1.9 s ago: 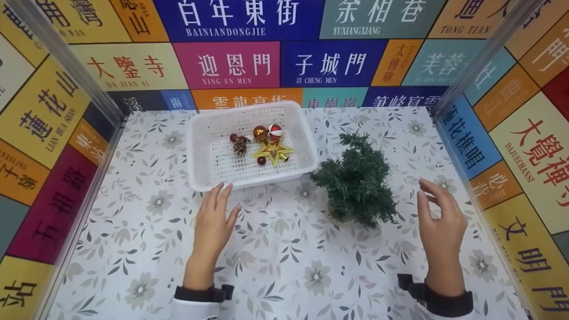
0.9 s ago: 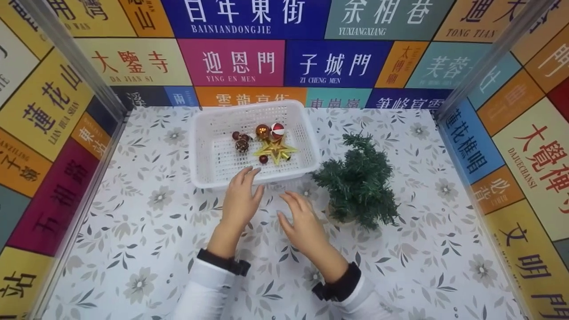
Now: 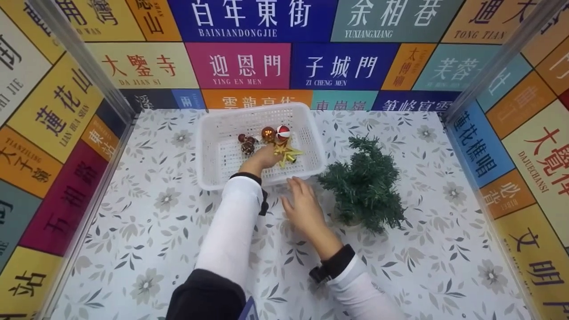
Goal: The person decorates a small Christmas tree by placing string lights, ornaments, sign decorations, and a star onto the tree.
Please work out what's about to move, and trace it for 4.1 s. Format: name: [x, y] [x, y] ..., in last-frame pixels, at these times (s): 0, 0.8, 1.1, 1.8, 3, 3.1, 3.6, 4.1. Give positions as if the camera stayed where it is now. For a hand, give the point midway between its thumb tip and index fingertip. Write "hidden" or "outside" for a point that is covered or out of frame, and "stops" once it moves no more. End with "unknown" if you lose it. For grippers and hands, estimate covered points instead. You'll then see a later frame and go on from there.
thin wire string lights: hidden hidden [293, 155] [298, 152] [289, 169] stops
left hand: [290, 149] [308, 148] [300, 153] [303, 148] [294, 169] [294, 168] [294, 160] [289, 172]
right hand: [291, 183] [303, 171] [304, 166] [302, 159] [292, 166] [292, 166] [294, 164] [296, 160]

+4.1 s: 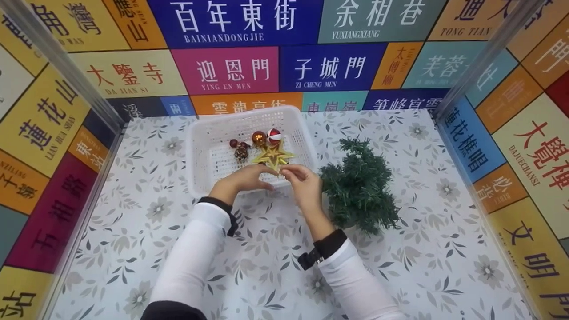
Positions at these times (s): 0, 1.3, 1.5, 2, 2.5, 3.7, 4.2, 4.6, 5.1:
thin wire string lights: [279, 173] [270, 164] [276, 165] [280, 175] [278, 170] [268, 162] [272, 155] [278, 165] [283, 204]
left hand: [282, 177] [265, 150] [274, 160] [288, 168] [283, 163] [262, 149] [273, 136] [283, 153] [290, 190]
right hand: [288, 164] [287, 166] [291, 164] [282, 168] [286, 168] [285, 165] [284, 165] [286, 170] [293, 209]

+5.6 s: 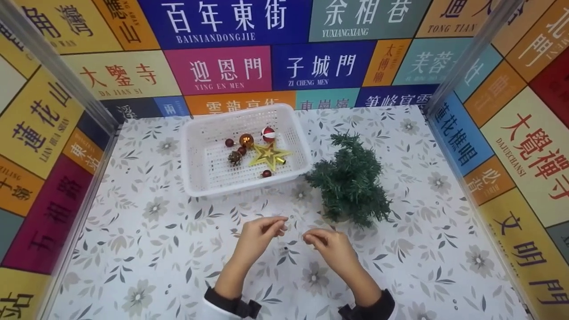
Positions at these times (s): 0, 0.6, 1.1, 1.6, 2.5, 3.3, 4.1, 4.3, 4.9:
thin wire string lights: [295, 228] [301, 235] [303, 238] [311, 236] [311, 230] [296, 238] [293, 229] [294, 228] [301, 229]
left hand: [291, 216] [288, 221] [277, 225] [278, 226] [290, 224] [277, 234] [257, 211] [255, 208] [249, 202]
right hand: [310, 232] [326, 241] [343, 245] [359, 238] [343, 230] [325, 234] [341, 241] [343, 241] [369, 244]

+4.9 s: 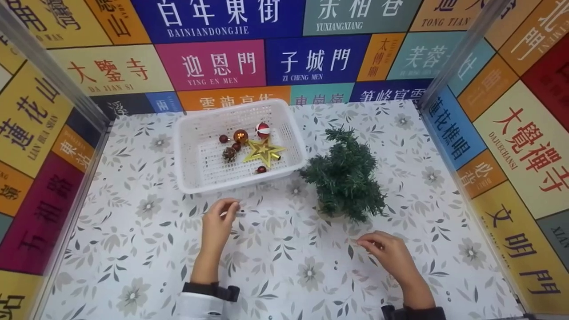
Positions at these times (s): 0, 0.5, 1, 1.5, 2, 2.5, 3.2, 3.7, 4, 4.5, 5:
thin wire string lights: [297, 224] [312, 228] [326, 225] [336, 212] [345, 199] [354, 194] [354, 190] [352, 188] [354, 189] stops
left hand: [244, 199] [253, 201] [269, 198] [277, 182] [295, 163] [316, 151] [323, 145] [320, 140] [326, 145] [327, 146] [323, 153]
right hand: [364, 239] [385, 243] [398, 246] [409, 230] [406, 222] [404, 224] [398, 225] stops

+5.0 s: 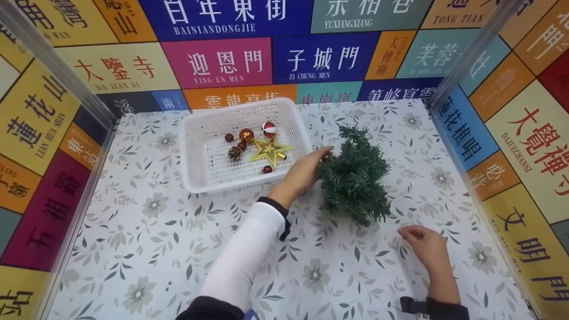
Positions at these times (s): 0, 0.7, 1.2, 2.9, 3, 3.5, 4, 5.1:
thin wire string lights: [364, 193] [366, 195] [370, 199] [387, 213] [388, 214] [391, 227] [391, 225] [373, 229]
left hand: [331, 153] [313, 148] [305, 158] [417, 248] [414, 248] [393, 242] [381, 228] [342, 227]
right hand: [405, 226] [416, 219] [428, 222] [416, 207] [417, 207] [419, 210] [419, 212] [427, 219]

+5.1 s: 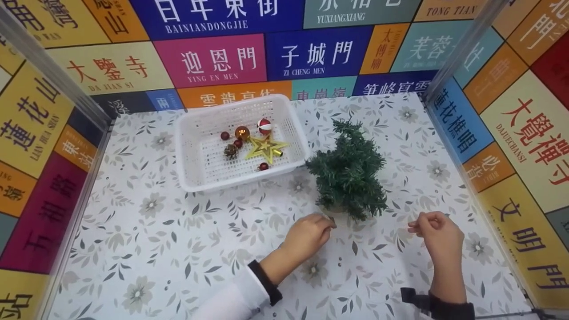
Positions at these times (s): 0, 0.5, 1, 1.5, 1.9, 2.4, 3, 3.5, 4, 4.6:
thin wire string lights: [369, 223] [361, 221] [361, 225] [362, 224] [360, 219] [358, 211] [355, 202] [360, 217] [359, 206] [359, 163]
left hand: [338, 222] [324, 218] [324, 224] [323, 223] [324, 218] [317, 211] [313, 203] [325, 221] [327, 205] [331, 163]
right hand: [422, 211] [415, 209] [414, 222] [420, 213] [415, 205] [415, 195] [410, 194] [410, 198] [415, 186] [416, 170]

